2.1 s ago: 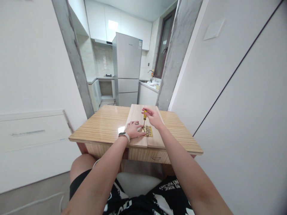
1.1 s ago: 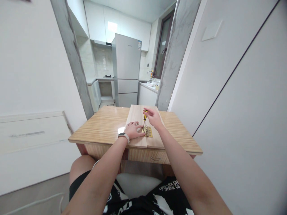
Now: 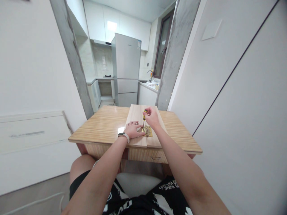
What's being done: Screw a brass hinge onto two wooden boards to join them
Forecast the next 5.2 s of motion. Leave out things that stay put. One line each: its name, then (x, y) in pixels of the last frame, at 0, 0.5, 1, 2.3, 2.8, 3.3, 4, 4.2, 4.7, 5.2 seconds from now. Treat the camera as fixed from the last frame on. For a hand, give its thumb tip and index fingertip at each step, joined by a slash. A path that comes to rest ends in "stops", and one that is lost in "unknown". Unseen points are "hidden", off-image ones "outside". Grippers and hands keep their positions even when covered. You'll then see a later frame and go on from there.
yellow and black screwdriver: (144, 118) (145, 118) (144, 119) (158, 120) (164, 126) (165, 126) (165, 127) (166, 126) (166, 127) (159, 118)
small metal screw: hidden hidden hidden (137, 125) (138, 123) (145, 120) (151, 126) stops
left hand: (145, 134)/(143, 127) (146, 134)/(143, 126) (145, 134)/(143, 126) (137, 126)/(137, 126) (136, 124)/(137, 125) (144, 122)/(146, 121) (151, 127)/(152, 124) stops
right hand: (144, 112)/(145, 111) (144, 113)/(144, 110) (145, 113)/(144, 110) (160, 113)/(161, 111) (166, 119)/(167, 117) (166, 120)/(166, 117) (167, 121)/(167, 117) (167, 120)/(167, 117) (166, 121)/(166, 118) (160, 114)/(162, 110)

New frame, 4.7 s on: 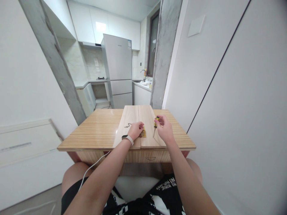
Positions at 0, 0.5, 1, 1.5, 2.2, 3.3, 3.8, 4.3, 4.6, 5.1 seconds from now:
yellow and black screwdriver: (156, 126) (149, 118) (146, 118) stops
left hand: (143, 129)/(145, 126) (142, 130)/(145, 126) (142, 130)/(144, 127) (142, 130)/(144, 127) (140, 135)/(138, 125) (141, 137)/(138, 128) stops
right hand: (156, 120)/(156, 117) (149, 114)/(151, 110) (147, 114)/(148, 110) (145, 113)/(144, 108) (145, 113)/(143, 109) (142, 113)/(141, 109) (143, 114)/(142, 111) (145, 108)/(143, 110) stops

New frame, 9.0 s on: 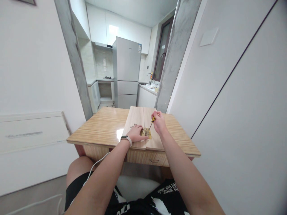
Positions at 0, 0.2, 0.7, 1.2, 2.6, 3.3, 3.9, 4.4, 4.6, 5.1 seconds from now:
right hand: (154, 112)/(155, 114) (151, 112)/(153, 114) (156, 118)/(153, 118) (154, 118)/(154, 118) (154, 122)/(153, 120) (155, 123)/(152, 121) (152, 119)/(154, 120) (152, 120)/(153, 119) (152, 119)/(156, 120) (153, 120)/(153, 119)

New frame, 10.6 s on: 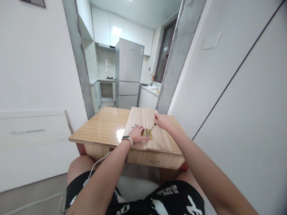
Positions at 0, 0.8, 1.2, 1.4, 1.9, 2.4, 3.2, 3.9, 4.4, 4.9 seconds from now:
yellow and black screwdriver: (154, 124) (155, 124) (154, 124) (154, 124) (154, 124) (154, 124) (157, 123) (161, 126) (159, 127) (158, 128)
right hand: (155, 119)/(156, 120) (156, 122)/(156, 121) (157, 122)/(153, 122) (157, 122)/(154, 121) (156, 121)/(156, 120) (158, 123)/(154, 122) (159, 121)/(158, 120) (164, 130)/(164, 128) (163, 130)/(163, 127) (161, 131)/(160, 128)

